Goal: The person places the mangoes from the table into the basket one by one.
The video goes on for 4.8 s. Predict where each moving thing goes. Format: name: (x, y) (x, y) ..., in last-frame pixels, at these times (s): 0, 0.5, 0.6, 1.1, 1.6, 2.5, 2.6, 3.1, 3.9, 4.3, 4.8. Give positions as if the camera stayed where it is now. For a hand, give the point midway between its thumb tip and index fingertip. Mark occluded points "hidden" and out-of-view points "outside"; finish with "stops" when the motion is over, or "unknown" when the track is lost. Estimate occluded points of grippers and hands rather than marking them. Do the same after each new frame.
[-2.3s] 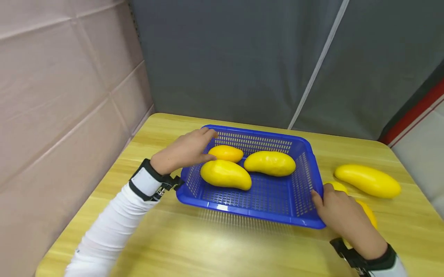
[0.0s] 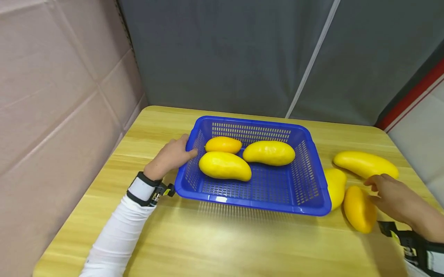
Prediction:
orange-yellow mango: (360, 209) (359, 211) (358, 211) (353, 206) (356, 207) (356, 182) (353, 179) (316, 168) (280, 162) (267, 170) (264, 170)

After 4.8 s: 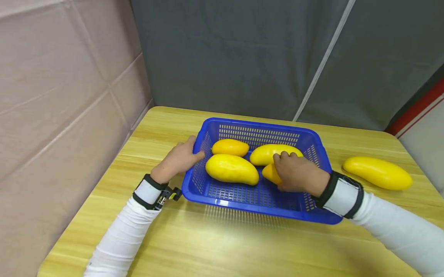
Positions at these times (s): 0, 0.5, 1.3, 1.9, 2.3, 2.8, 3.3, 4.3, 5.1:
plump yellow mango: (352, 199) (352, 199) (352, 199) (352, 199) (352, 199) (352, 199) (352, 199) (348, 190) (352, 182)
right hand: (279, 175) (275, 177) (274, 181) (276, 181) (285, 173) (312, 154) (331, 158) (343, 191) unknown

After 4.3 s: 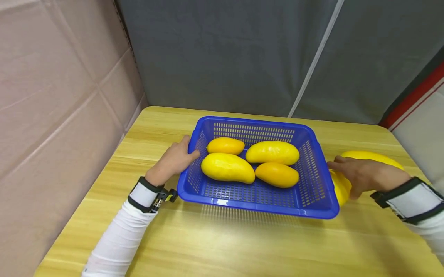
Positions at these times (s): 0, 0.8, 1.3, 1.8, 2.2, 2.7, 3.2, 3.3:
plump yellow mango: (341, 187) (344, 179) (347, 174) (353, 161) (344, 155) (318, 155) (290, 158) (285, 158)

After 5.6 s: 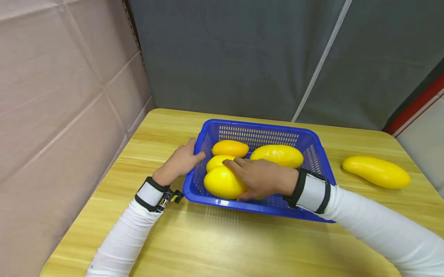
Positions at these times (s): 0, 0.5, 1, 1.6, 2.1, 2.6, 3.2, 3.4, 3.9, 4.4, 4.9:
plump yellow mango: (230, 184) (229, 186) (226, 187) stops
right hand: (230, 182) (231, 186) (225, 187) (221, 185) (219, 188) (216, 187) (210, 187) (212, 188) stops

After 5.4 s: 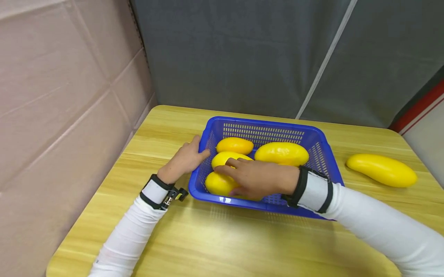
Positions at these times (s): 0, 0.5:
right hand: (222, 183) (267, 157)

